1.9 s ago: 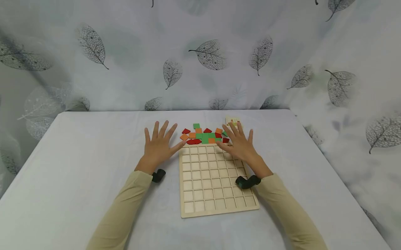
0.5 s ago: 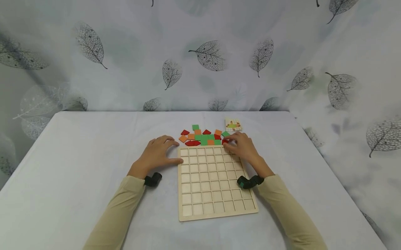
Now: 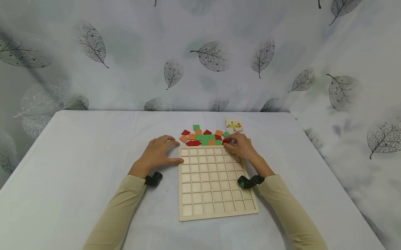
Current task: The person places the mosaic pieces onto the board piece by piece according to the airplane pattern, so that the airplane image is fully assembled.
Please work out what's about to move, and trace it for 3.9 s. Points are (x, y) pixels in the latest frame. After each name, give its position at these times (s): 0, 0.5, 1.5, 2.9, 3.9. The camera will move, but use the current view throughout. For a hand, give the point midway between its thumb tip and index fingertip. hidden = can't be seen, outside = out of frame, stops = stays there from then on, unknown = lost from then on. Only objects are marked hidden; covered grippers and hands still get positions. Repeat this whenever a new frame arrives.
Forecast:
red mosaic piece: (225, 142) (225, 142) (227, 142) (232, 154) (238, 162)
right hand: (226, 143) (227, 142) (231, 140) (236, 152) (240, 157)

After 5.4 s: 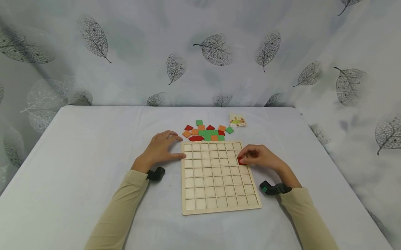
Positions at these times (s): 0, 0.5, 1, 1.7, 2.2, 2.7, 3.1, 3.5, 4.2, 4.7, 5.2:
right hand: (242, 160) (243, 162) (243, 159) (237, 153) (229, 151) (222, 146) (217, 142) (216, 141) (216, 138) stops

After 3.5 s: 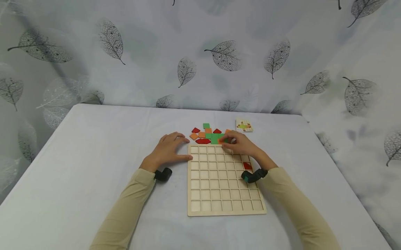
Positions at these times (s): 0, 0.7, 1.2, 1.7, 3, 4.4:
orange square mosaic piece: (221, 142) (221, 142) (220, 142) (221, 141) (226, 145) (234, 158)
right hand: (223, 144) (223, 141) (222, 141) (223, 138) (229, 141) (237, 154)

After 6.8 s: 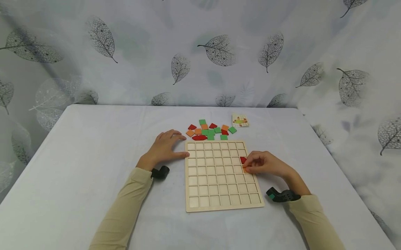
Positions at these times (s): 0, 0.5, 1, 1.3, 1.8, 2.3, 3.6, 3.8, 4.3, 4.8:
right hand: (248, 170) (247, 164) (245, 158) (243, 154) (236, 145) (232, 136) (224, 132) stops

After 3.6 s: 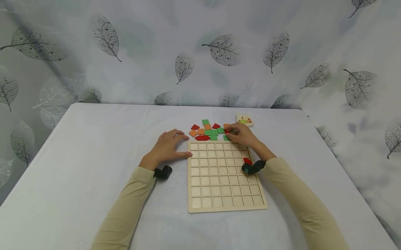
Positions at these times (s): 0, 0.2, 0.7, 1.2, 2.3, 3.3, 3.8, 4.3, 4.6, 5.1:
red mosaic piece: (227, 131) (227, 132) (228, 132) (229, 133) (227, 133) (226, 130) (227, 131) (230, 132) (231, 133) (236, 138)
right hand: (228, 132) (229, 131) (229, 132) (230, 133) (232, 133) (227, 132) (228, 133) (230, 134) (231, 135) (237, 139)

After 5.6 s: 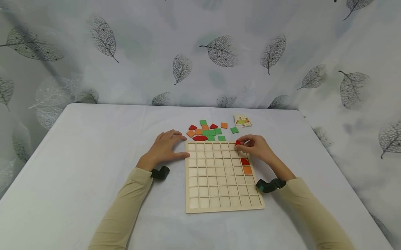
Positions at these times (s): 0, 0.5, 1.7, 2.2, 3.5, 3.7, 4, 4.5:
red mosaic piece: (238, 143) (241, 151) (247, 164) (249, 173) (250, 179) stops
right hand: (239, 144) (242, 152) (249, 166) (250, 175) (249, 180) (250, 181) (252, 180) (253, 183)

